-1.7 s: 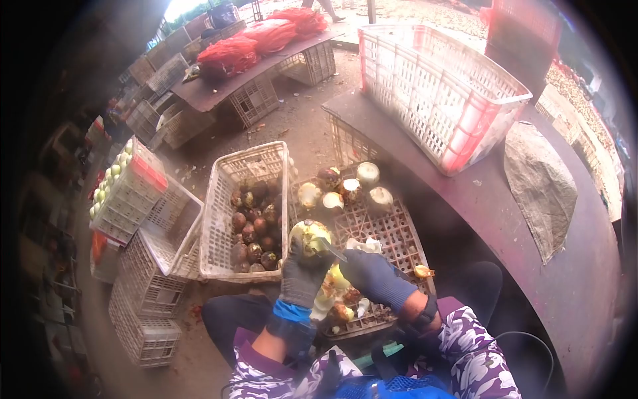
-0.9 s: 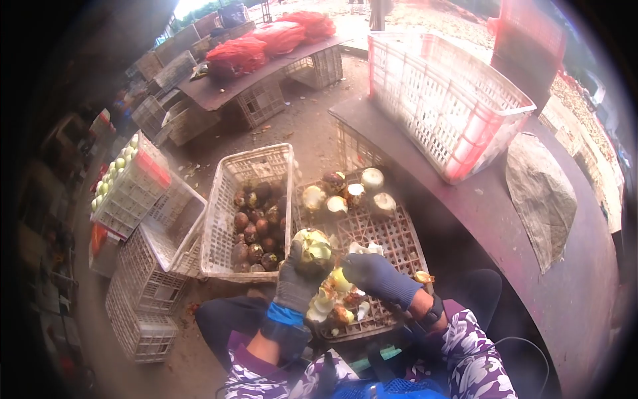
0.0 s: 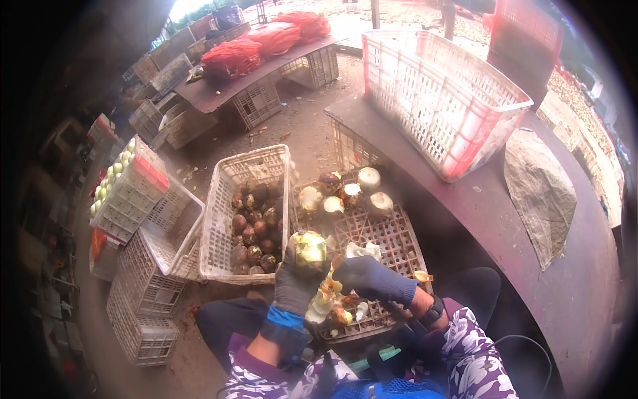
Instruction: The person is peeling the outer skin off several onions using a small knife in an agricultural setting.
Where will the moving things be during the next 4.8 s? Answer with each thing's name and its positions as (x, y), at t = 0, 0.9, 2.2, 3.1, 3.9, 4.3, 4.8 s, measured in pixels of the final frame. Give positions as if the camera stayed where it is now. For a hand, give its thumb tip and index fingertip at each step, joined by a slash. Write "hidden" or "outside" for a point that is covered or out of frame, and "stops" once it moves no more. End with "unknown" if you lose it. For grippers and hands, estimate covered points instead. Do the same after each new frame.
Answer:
small curved knife: (334, 265) hidden hidden (375, 223) (327, 240) (339, 235) (336, 239)
pale green-white onion: (309, 252) (324, 264) (330, 271) (308, 260) (309, 262) (317, 264) (316, 261)
left hand: (285, 246)/(306, 238) (321, 262)/(330, 260) (322, 269)/(334, 263) (283, 248)/(308, 242) (288, 248)/(311, 245) (301, 256)/(317, 247) (298, 252)/(313, 250)
right hand: (343, 282)/(339, 279) (342, 272)/(334, 246) (348, 265)/(340, 248) (360, 240)/(354, 234) (330, 266)/(323, 244) (339, 266)/(330, 250) (336, 268)/(329, 249)

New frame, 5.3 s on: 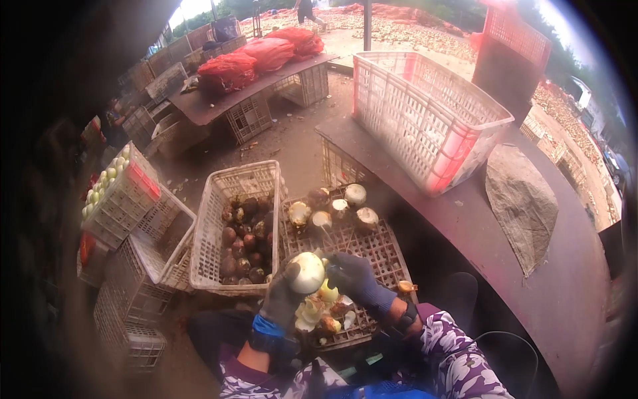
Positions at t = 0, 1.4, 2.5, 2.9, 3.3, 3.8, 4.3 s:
small curved knife: (328, 249) (331, 244) (320, 261) (322, 258) (324, 254) (327, 250) (327, 263)
pale green-white onion: (306, 272) (307, 265) (309, 281) (311, 285) (315, 286) (316, 282) (311, 264)
left hand: (292, 264)/(308, 255) (299, 278)/(312, 251) (323, 300)/(311, 258) (324, 304)/(315, 266) (328, 301)/(319, 265) (330, 301)/(312, 254) (314, 274)/(307, 248)
right hand: (329, 270)/(323, 261) (325, 261)/(318, 259) (321, 289)/(314, 264) (322, 290)/(318, 271) (327, 289)/(321, 276) (327, 280)/(321, 266) (329, 280)/(331, 248)

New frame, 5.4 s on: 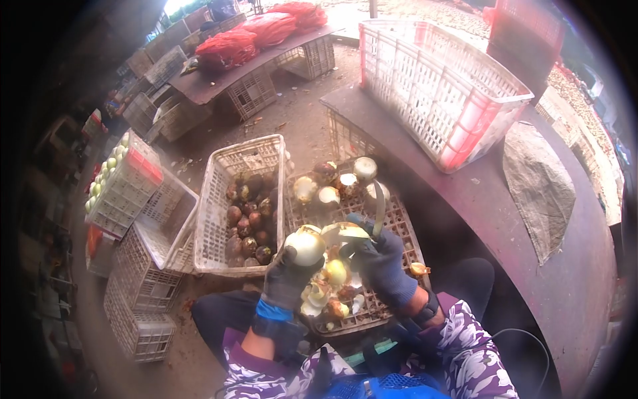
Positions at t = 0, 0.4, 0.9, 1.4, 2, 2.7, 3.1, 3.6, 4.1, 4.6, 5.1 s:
small curved knife: (379, 214) (396, 197) (314, 259) (319, 254) (322, 259) (324, 237) (372, 202) (363, 209) (345, 228) (362, 209) (356, 219)
pale green-white onion: (305, 246) (286, 241) (284, 244) (289, 244) (292, 248) (303, 254) (289, 253) (272, 237) (316, 237) (302, 235) (319, 236)
left hand: (286, 248)/(305, 235) (261, 246)/(285, 230) (266, 253)/(282, 233) (284, 254)/(285, 229) (302, 263)/(285, 228) (305, 268)/(301, 235) (291, 260)/(289, 238) (244, 238)/(275, 224) (285, 232)/(321, 227) (271, 235)/(308, 226) (295, 233)/(318, 225)
right hand: (356, 239)/(349, 222) (371, 216)/(362, 217) (325, 274)/(329, 252) (331, 271)/(338, 254) (328, 275)/(332, 268) (327, 259)/(325, 235) (355, 225)/(350, 220) (348, 229)/(345, 224) (339, 248)/(344, 239) (348, 230)/(348, 235) (347, 236)/(351, 234)

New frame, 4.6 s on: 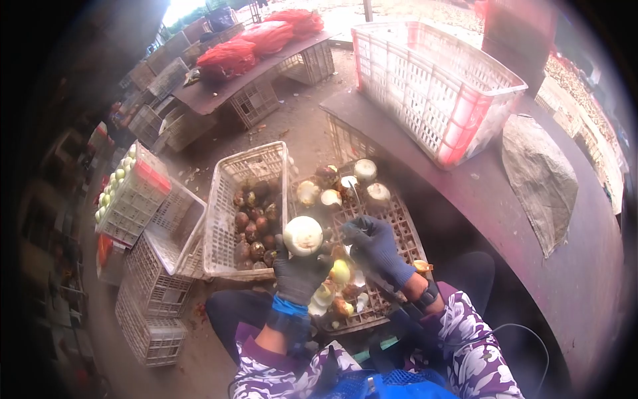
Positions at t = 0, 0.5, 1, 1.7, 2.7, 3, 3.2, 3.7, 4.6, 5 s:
small curved knife: (359, 207) (354, 217) (417, 183) (397, 189) (369, 200) (345, 215) (342, 218) (327, 217) (320, 250) (317, 251)
pale green-white onion: (303, 235) (320, 236) (456, 4) hidden hidden hidden hidden hidden hidden hidden
yellow-brown onion: (308, 193) (308, 193) (308, 193) (308, 193) (304, 207) (305, 218) (312, 235) (308, 235) (285, 223) (280, 221)
left hand: (273, 236)/(308, 227) (297, 234)/(319, 226) outside/(412, 2) (279, 207)/(268, 196) (306, 210)/(297, 197) (306, 237)/(295, 198) (321, 259)/(296, 211) (315, 255)/(305, 216) (291, 236)/(277, 210) (264, 230)/(274, 212)
right hand: (346, 229)/(347, 233) (345, 234)/(350, 233) (395, 198)/(390, 199) (375, 204)/(369, 205) (355, 223)/(352, 219) (333, 232)/(335, 226) (330, 242)/(327, 231) (327, 254)/(328, 225) (321, 273)/(318, 265) (320, 266)/(321, 244)

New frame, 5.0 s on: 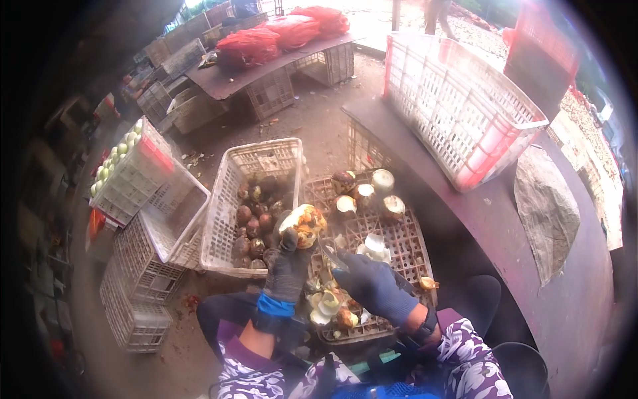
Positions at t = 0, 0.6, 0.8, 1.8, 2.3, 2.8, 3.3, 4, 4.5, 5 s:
small curved knife: (337, 260) (335, 255) (335, 252) (340, 254) (363, 218) (369, 223) (376, 220) (383, 219) (384, 214) (341, 253)
yellow-brown onion: (303, 225) (315, 227) (313, 227) (308, 224) (339, 238) (343, 243) (337, 245) (341, 245) (325, 241) (315, 236)
left hand: (287, 234)/(295, 215) (299, 230)/(311, 217) (304, 231)/(306, 217) (304, 231)/(290, 212) (349, 258)/(326, 221) (358, 268)/(332, 224) (341, 275)/(329, 222) (321, 247)/(330, 226) (293, 230)/(327, 228) (289, 236)/(316, 222)
right hand: (339, 277)/(341, 254) (353, 268)/(356, 243) (352, 266)/(355, 243) (343, 265)/(347, 248) (357, 249)/(354, 234) (357, 257)/(356, 245) (367, 243)/(357, 232) (367, 242)/(360, 240) (365, 242)/(361, 236) (352, 269)/(359, 251)

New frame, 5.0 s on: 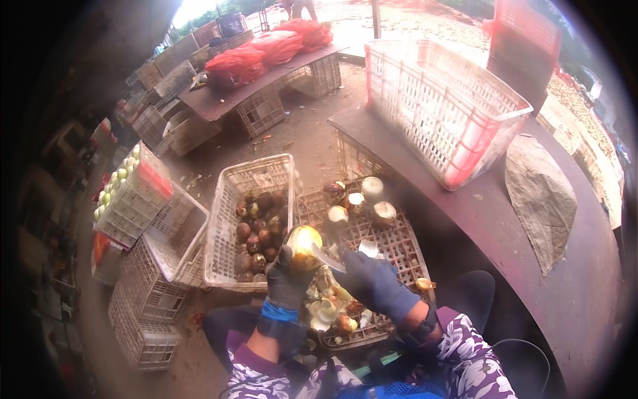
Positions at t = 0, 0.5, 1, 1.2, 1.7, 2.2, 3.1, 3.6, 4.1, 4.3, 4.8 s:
small curved knife: (330, 260) (336, 258) (340, 268) (339, 263) (339, 245) (339, 246) (364, 224) (370, 224) (350, 231) (345, 243) (345, 244)
yellow-brown onion: (303, 246) (309, 250) (312, 260) (306, 262) (325, 265) (332, 274) (328, 267) (330, 255) (329, 259) (330, 263) (331, 271)
left hand: (278, 248)/(304, 234) (300, 257)/(304, 235) (309, 268)/(312, 238) (304, 266)/(304, 240) (321, 268)/(328, 246) (331, 279)/(334, 254) (317, 272)/(330, 242) (310, 249)/(330, 239) (330, 264)/(330, 240) (335, 271)/(331, 244) (339, 278)/(335, 252)
right hand: (341, 276)/(347, 257) (340, 276)/(346, 270) (349, 288)/(345, 290) (345, 290)/(343, 292) (339, 271)/(340, 246) (347, 271)/(344, 252) (351, 255)/(347, 252) (351, 252)/(350, 240) (345, 271)/(343, 241) (346, 277)/(343, 245) (349, 276)/(343, 251)

